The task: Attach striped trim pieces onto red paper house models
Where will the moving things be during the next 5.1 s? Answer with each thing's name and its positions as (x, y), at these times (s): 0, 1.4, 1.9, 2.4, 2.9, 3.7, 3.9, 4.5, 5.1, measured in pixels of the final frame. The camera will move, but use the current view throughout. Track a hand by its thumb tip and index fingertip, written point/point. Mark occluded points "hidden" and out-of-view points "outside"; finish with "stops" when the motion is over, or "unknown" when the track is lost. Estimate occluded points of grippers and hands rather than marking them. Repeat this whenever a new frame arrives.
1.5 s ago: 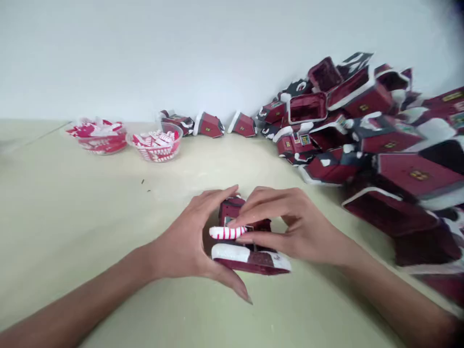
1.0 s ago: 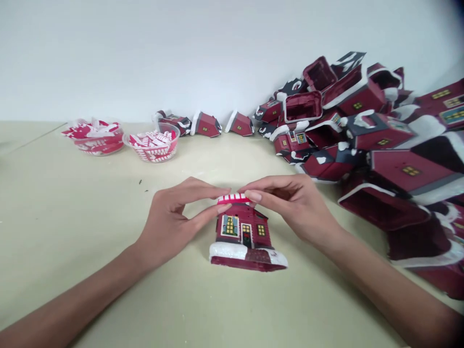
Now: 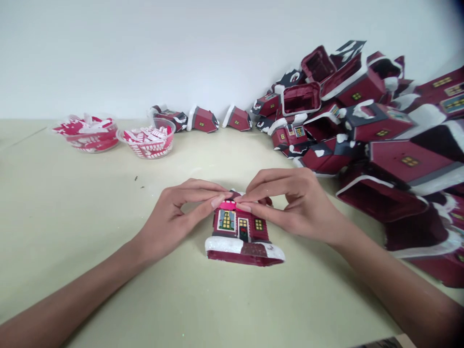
red house model: (241, 232) (236, 238) (234, 234) (182, 222) outside stops
red house model: (202, 119) (202, 119) (202, 119) (202, 119) (202, 119) (195, 115) (194, 117) (191, 120) (208, 179)
left hand: (225, 200)/(236, 195) (238, 262)/(231, 209) (280, 280)/(240, 206) (210, 241)/(208, 215) (58, 185)/(55, 161) (155, 125)/(150, 124) (152, 132)/(147, 130) (157, 140)/(152, 140) (158, 122)/(171, 131)
right hand: (242, 207)/(237, 208) (255, 262)/(232, 212) (261, 260)/(239, 204) (300, 231)/(290, 197) unknown

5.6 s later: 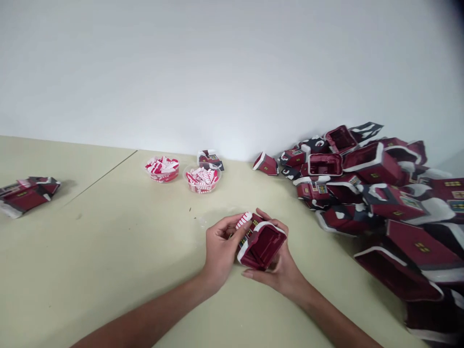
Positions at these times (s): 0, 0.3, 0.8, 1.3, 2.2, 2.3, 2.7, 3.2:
red house model: (261, 243) (260, 247) (276, 248) (273, 261) (274, 275) (274, 275) (269, 272) (268, 271)
red and white striped trim piece: (244, 220) (247, 226) (254, 229) (260, 239) (272, 247) stops
left hand: (251, 221)/(249, 217) (254, 230)/(252, 222) (257, 234)/(256, 226) (264, 244)/(265, 234) (261, 243)/(266, 245) (261, 241)/(266, 245) (265, 240)/(260, 240) (262, 234)/(261, 229)
right hand: (246, 273)/(263, 223) (270, 254)/(272, 238) (286, 269)/(281, 238) (274, 248)/(272, 222) (266, 251)/(265, 244) (265, 248)/(263, 243) (261, 250)/(259, 233) (264, 249)/(261, 234)

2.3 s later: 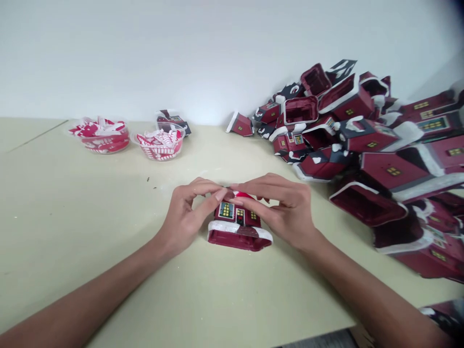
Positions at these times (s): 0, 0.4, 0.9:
left hand: (229, 192)/(236, 197) (235, 193)/(230, 195) (230, 186)/(231, 182)
right hand: (236, 201)/(232, 194) (231, 206)/(227, 186) (235, 204)/(229, 184)

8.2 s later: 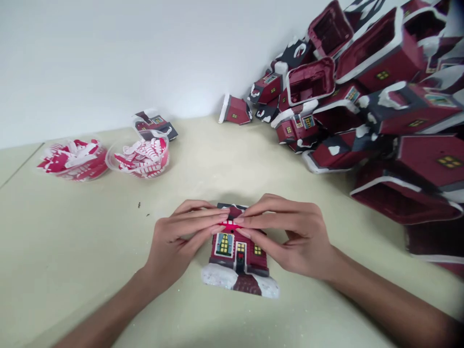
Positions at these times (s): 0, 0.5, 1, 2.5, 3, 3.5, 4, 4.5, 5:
red house model: (239, 252) (241, 253) (242, 252) (239, 249) (243, 262) hidden hidden hidden hidden
red and white striped trim piece: (230, 225) (236, 231) (237, 229) (232, 226) (243, 239) hidden hidden hidden hidden
red house model: (296, 127) (296, 127) (296, 127) (296, 127) (296, 127) (296, 127) (297, 122) (285, 130) (246, 147)
left hand: (218, 226)/(234, 216) (220, 231)/(237, 223) (219, 229)/(236, 221) (213, 232)/(231, 227) (239, 301)/(251, 239) unknown
right hand: (244, 231)/(236, 228) (249, 236)/(243, 235) (251, 234)/(244, 237) (249, 238)/(241, 237) (272, 213)/(253, 218) (266, 212)/(250, 219) (268, 138)/(282, 98) (285, 127)/(274, 125) (258, 153)/(247, 162)

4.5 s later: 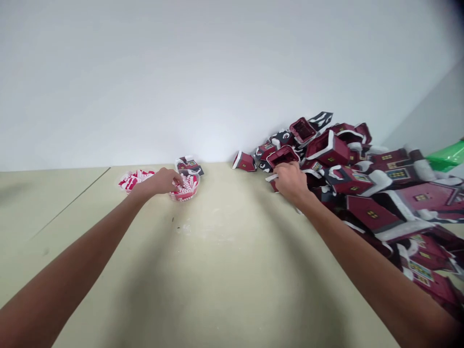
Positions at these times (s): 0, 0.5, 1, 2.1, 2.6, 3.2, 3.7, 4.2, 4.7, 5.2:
red house model: (281, 180) (253, 188) (215, 237) (234, 251) (233, 246) (233, 247) (235, 247) (236, 247) (235, 247) (237, 253)
red and white striped trim piece: hidden hidden (207, 208) (232, 235) (225, 237) (225, 238) (227, 238) (228, 237) (226, 240) (227, 246)
left hand: (176, 189)/(182, 188) (180, 186)/(177, 187) (204, 204)/(204, 210) (216, 237)/(223, 228) (217, 241)/(226, 234) (217, 240)/(227, 233) (217, 239)/(227, 234) (217, 240)/(226, 234) (215, 246)/(227, 239) (213, 250)/(229, 246)
right hand: (279, 179)/(273, 176) (260, 193)/(253, 198) (246, 252)/(221, 255) (230, 236)/(227, 232) (230, 237)/(227, 232) (233, 239)/(228, 236) (234, 235)/(228, 235) (234, 235)/(229, 236) (235, 241)/(227, 237) (236, 248)/(228, 244)

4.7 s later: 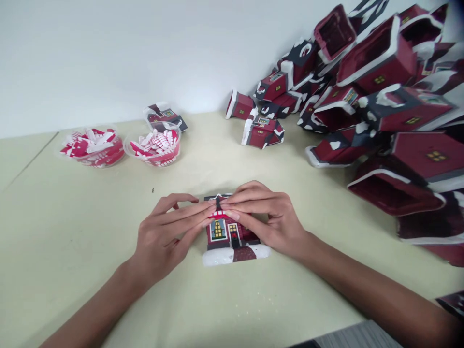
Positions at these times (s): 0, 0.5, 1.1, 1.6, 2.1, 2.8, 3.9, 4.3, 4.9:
red house model: (232, 233) (236, 243) (244, 259) (144, 236) outside outside hidden hidden hidden
red and white striped trim piece: (219, 215) (221, 223) (231, 223) hidden hidden hidden hidden hidden hidden
red house model: (262, 132) (262, 132) (262, 132) (262, 132) (262, 132) (256, 171) (241, 237) (240, 241) (240, 243)
red and white striped trim piece: hidden hidden hidden hidden hidden hidden (237, 173) (228, 218) (233, 222)
left hand: (204, 222)/(221, 213) (202, 229)/(223, 222) (252, 276)/(233, 221) (129, 252)/(131, 215) unknown
right hand: (231, 214)/(219, 212) (234, 224)/(221, 221) (250, 231)/(233, 233) (262, 208)/(244, 203) (259, 159)/(267, 130) (272, 177)/(249, 148) (231, 182)/(227, 165) (219, 231)/(198, 212) (218, 239)/(206, 217)

